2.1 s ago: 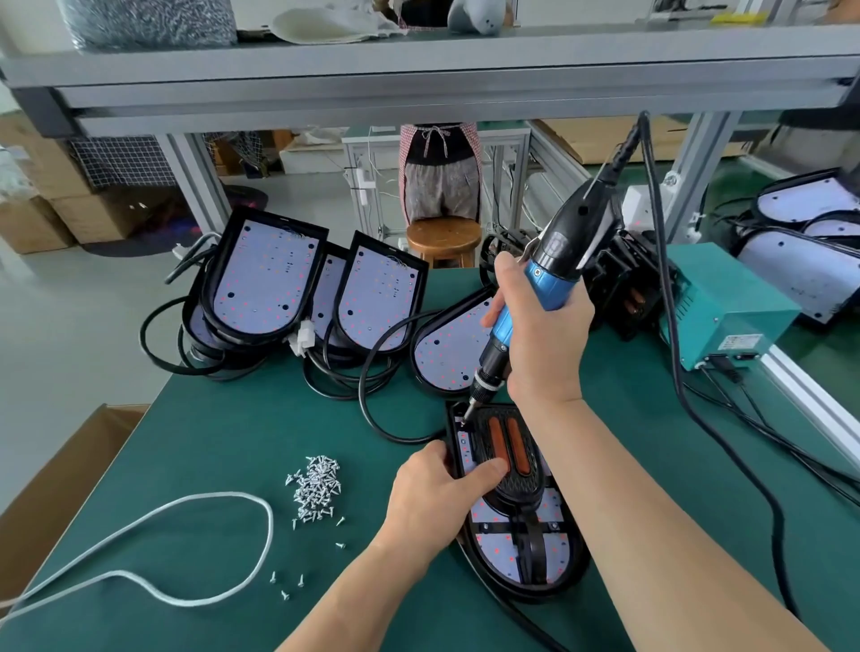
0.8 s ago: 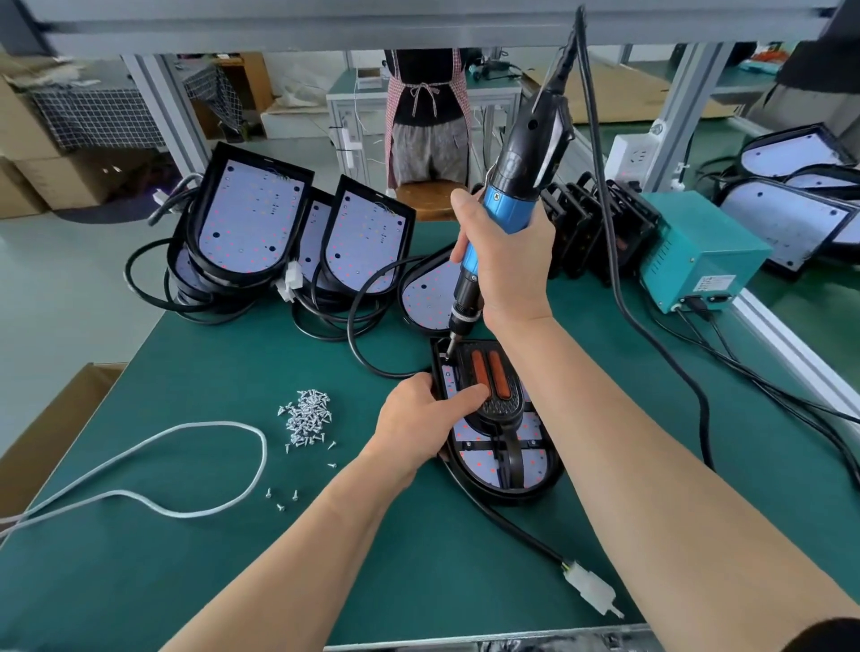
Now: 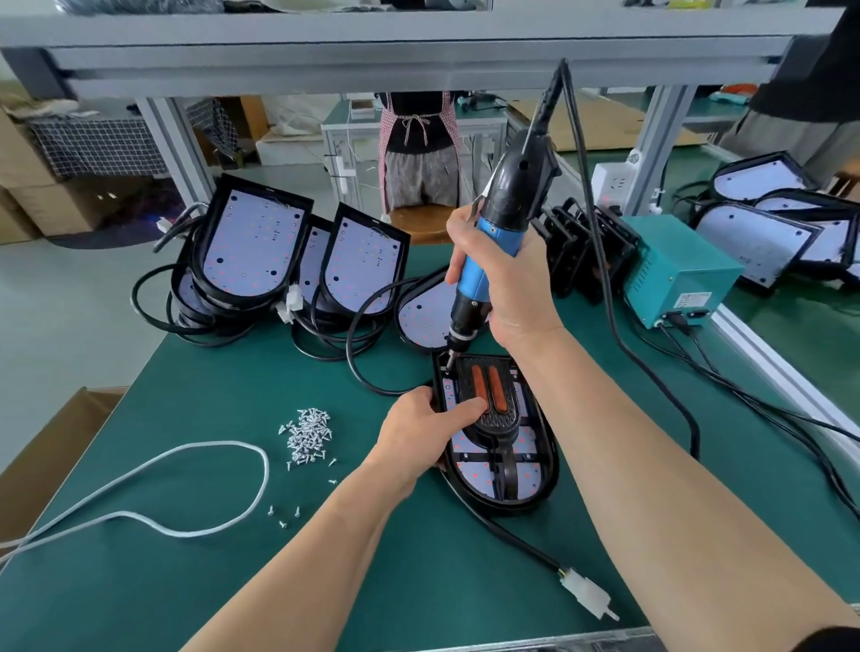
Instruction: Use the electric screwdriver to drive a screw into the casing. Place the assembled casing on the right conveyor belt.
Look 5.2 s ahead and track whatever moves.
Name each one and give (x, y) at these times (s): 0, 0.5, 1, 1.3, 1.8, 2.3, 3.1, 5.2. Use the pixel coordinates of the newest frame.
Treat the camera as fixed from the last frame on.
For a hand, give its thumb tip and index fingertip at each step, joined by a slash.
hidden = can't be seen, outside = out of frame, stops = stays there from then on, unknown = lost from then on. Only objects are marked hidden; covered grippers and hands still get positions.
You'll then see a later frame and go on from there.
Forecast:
blue and black electric screwdriver: (494, 242) (606, 289) (623, 403) (662, 411) stops
assembled black casing with orange strips: (496, 430) (495, 431) (496, 430) (496, 433) (499, 435) (500, 414) (601, 428) outside
left hand: (487, 397)/(461, 403) (479, 397)/(467, 408) (478, 398)/(464, 407) (479, 399)/(463, 411) (482, 398)/(453, 411) (463, 382)/(477, 378) (539, 388)/(554, 403) (524, 432)/(527, 428)
right hand: (449, 226)/(455, 230) (581, 224)/(579, 255) (585, 362)/(624, 368) (602, 422)/(637, 394) (562, 525)/(573, 526) (569, 446)/(558, 440) (632, 432)/(629, 417) (656, 378)/(713, 380)

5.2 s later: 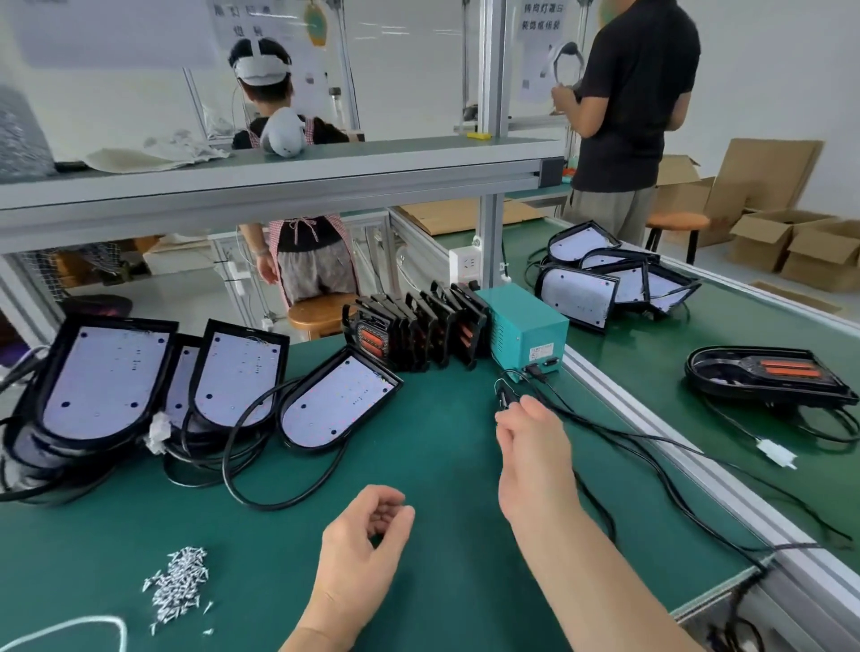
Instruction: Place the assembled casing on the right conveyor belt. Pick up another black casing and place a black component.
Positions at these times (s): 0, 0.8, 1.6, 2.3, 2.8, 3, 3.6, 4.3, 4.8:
black casing with white LED panel: (337, 399) (334, 397) (363, 473) (367, 485) (371, 483) (371, 483) (358, 510) (372, 517) (375, 517)
black frame insert with orange strips: (371, 337) (371, 337) (371, 337) (371, 337) (371, 337) (371, 337) (371, 337) (366, 345) (366, 382)
left hand: (407, 512)/(408, 507) (335, 456)/(317, 427) (390, 524)/(403, 516) (289, 471)/(302, 462) (331, 547)/(284, 504) (321, 617)/(331, 520) (322, 529)/(332, 473) (329, 531)/(316, 452) (330, 529)/(316, 456)
right hand: (505, 431)/(538, 425) (406, 482)/(400, 446) (403, 471)/(411, 433) (414, 481)/(401, 434) (416, 479)/(409, 433) (416, 480)/(408, 435) (390, 416)/(387, 399) (392, 345)/(385, 333) (404, 383)/(404, 374)

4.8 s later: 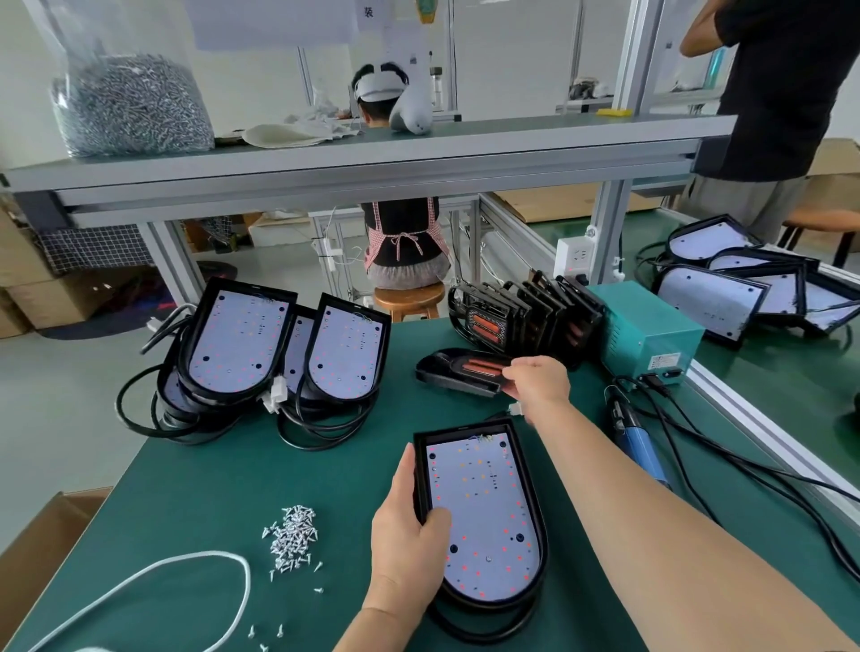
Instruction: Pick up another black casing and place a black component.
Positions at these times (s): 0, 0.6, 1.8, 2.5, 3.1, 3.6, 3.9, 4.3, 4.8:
black frame insert with orange strips: (468, 371) (494, 403) (485, 499) (488, 491) stops
stack of black frame inserts: (528, 319) (528, 319) (528, 319) (528, 319) (523, 320) (533, 335) (532, 333) (531, 336) (526, 339)
left hand: (432, 516)/(421, 440) (423, 479)/(419, 441) (437, 479)/(434, 446) (450, 507)/(427, 440) (455, 508)/(438, 433) (448, 507)/(433, 437) (449, 505)/(433, 437) stops
right hand: (505, 377)/(507, 368) (499, 345)/(487, 341) (501, 446)/(501, 416) (502, 372)/(520, 353) (509, 301)/(541, 314) (524, 311)/(552, 344) (523, 310)/(556, 311) (522, 313)/(571, 303) (549, 303)/(575, 308)

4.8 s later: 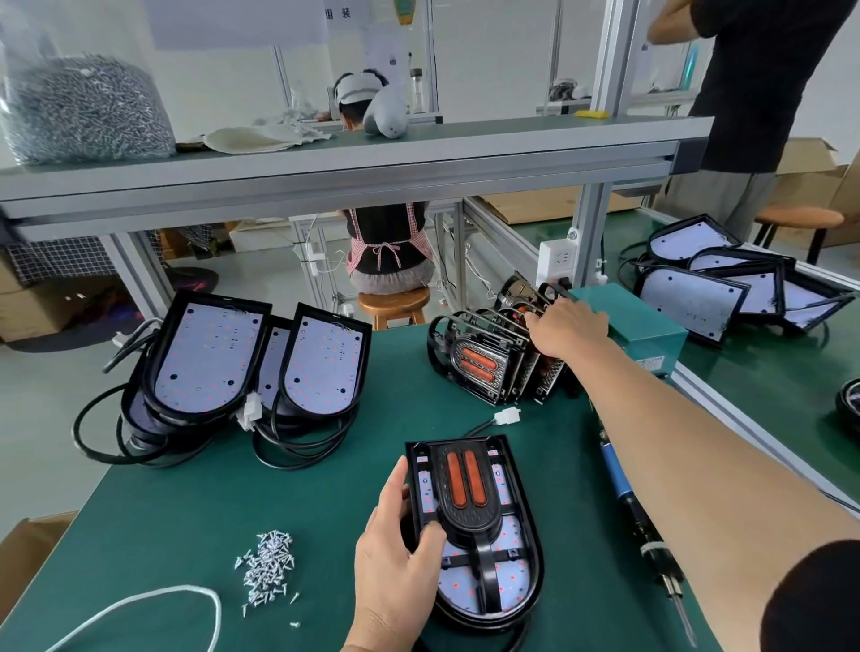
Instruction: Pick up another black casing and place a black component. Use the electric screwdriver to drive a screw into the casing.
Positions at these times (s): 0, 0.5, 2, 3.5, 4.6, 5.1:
blue and black electric screwdriver: (626, 491) (626, 491) (626, 491) (639, 405) (648, 405) (648, 406)
stack of black frame inserts: (509, 345) (506, 350) (519, 363) stops
left hand: (437, 523)/(417, 454) (433, 529)/(413, 454) (385, 506)/(391, 507) (478, 516)/(481, 509) (476, 500)/(480, 493) (479, 509)/(484, 502)
right hand: (532, 308)/(559, 312) (527, 315)/(540, 307) (491, 477)/(498, 431) (631, 336)/(612, 343) (623, 340)/(632, 358) (658, 336)/(626, 348)

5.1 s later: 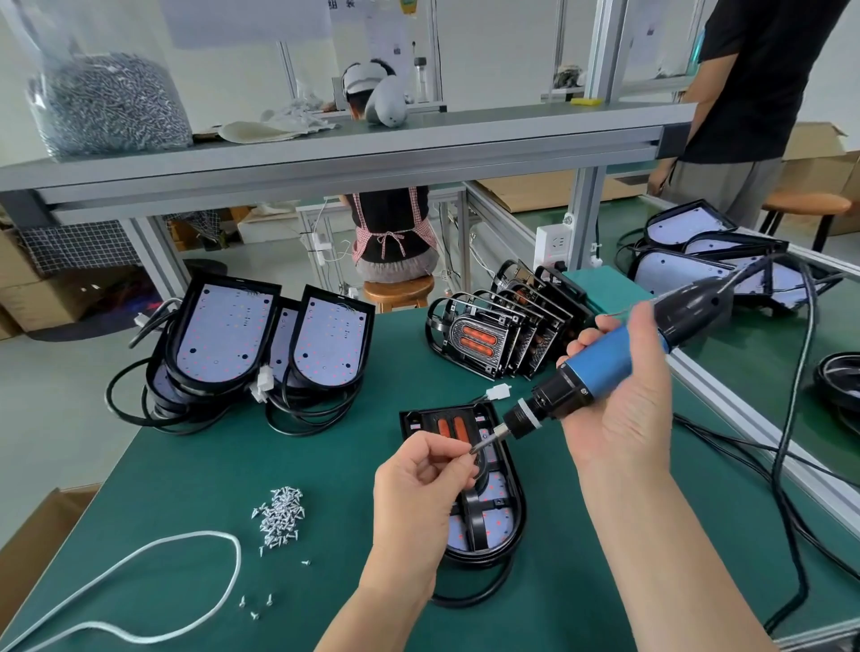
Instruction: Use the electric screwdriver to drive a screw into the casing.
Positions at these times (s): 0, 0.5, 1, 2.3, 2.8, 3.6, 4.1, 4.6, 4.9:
blue and black electric screwdriver: (611, 359) (606, 343) (603, 312) (523, 305) (516, 304) (529, 296) (613, 406) (616, 413) (612, 413)
left hand: (469, 461)/(472, 452) (476, 468)/(477, 462) (430, 438)/(400, 405) (465, 429)/(431, 438) (464, 429)/(430, 436) (471, 431)/(435, 436) (470, 431)/(435, 435) (387, 436)/(389, 448) (288, 555)/(307, 547)
right hand: (626, 302)/(602, 316) (603, 291)/(590, 294) (584, 271)/(599, 284) (491, 290)/(508, 293) (486, 304)/(503, 301) (491, 290)/(499, 279) (621, 358)/(601, 375) (633, 372)/(608, 384) (629, 373)/(607, 385)

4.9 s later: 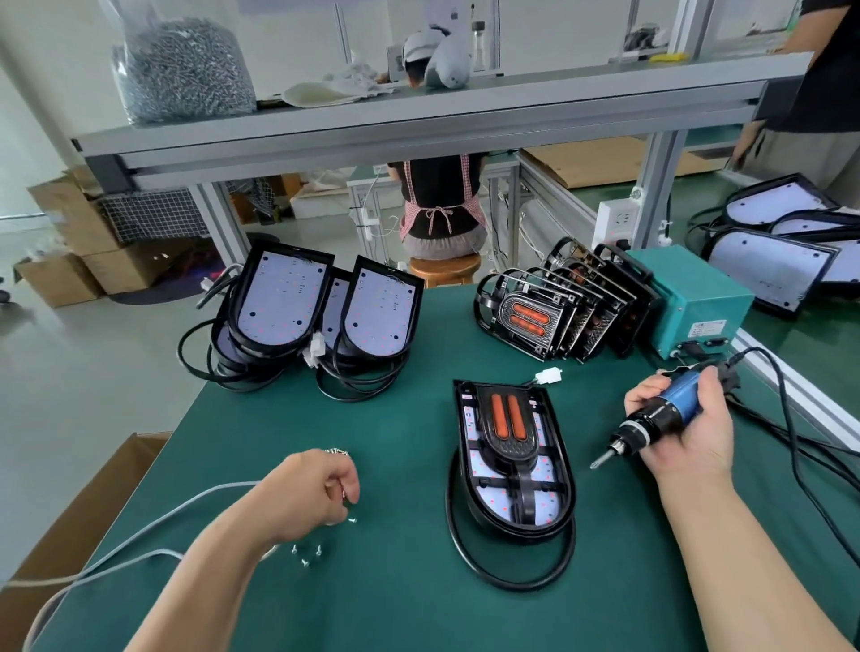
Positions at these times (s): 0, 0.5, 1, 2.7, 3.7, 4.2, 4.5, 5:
blue and black electric screwdriver: (676, 403) (675, 405) (669, 380) (701, 323) (621, 345) (610, 348) stops
left hand: (335, 512)/(352, 506) (365, 501)/(369, 499) (492, 461)/(490, 452) (526, 452)/(520, 433) (518, 440)/(472, 439) (516, 442)/(473, 441) (516, 445)/(477, 439) (520, 443)/(478, 437)
right hand: (698, 361)/(670, 373) (698, 362)/(668, 374) (667, 325)/(668, 343) (670, 279)/(693, 289) (576, 328)/(597, 328) (562, 343)/(582, 340) stops

